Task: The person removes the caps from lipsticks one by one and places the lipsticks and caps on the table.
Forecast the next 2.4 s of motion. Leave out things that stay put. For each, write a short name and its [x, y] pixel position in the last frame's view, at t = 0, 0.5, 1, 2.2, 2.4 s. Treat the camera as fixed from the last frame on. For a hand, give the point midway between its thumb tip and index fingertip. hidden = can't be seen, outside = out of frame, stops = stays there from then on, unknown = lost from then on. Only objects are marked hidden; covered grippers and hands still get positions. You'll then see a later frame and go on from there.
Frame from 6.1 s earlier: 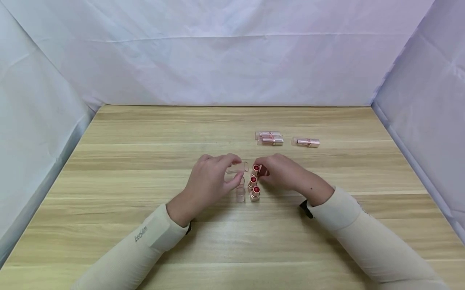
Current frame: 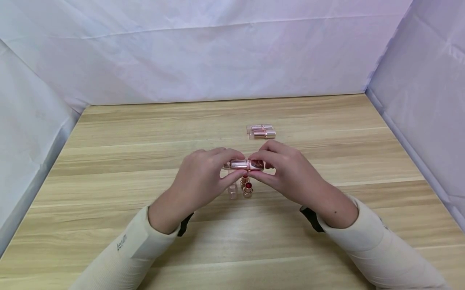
red lipstick in rose-gold tube: [248, 164] [250, 162] [252, 160] [262, 157] [262, 159]
right hand: [249, 171] [250, 168] [252, 165] [260, 163] [260, 166]

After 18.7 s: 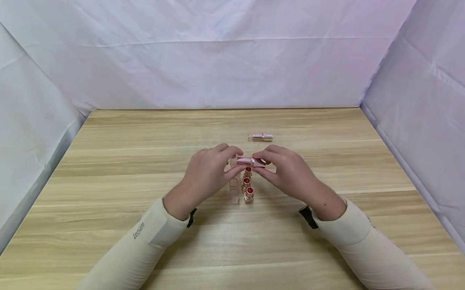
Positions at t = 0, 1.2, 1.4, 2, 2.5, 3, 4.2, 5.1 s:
left hand: [243, 162] [243, 163] [243, 164] [241, 164] [241, 165] [242, 165] [247, 173] [246, 172]

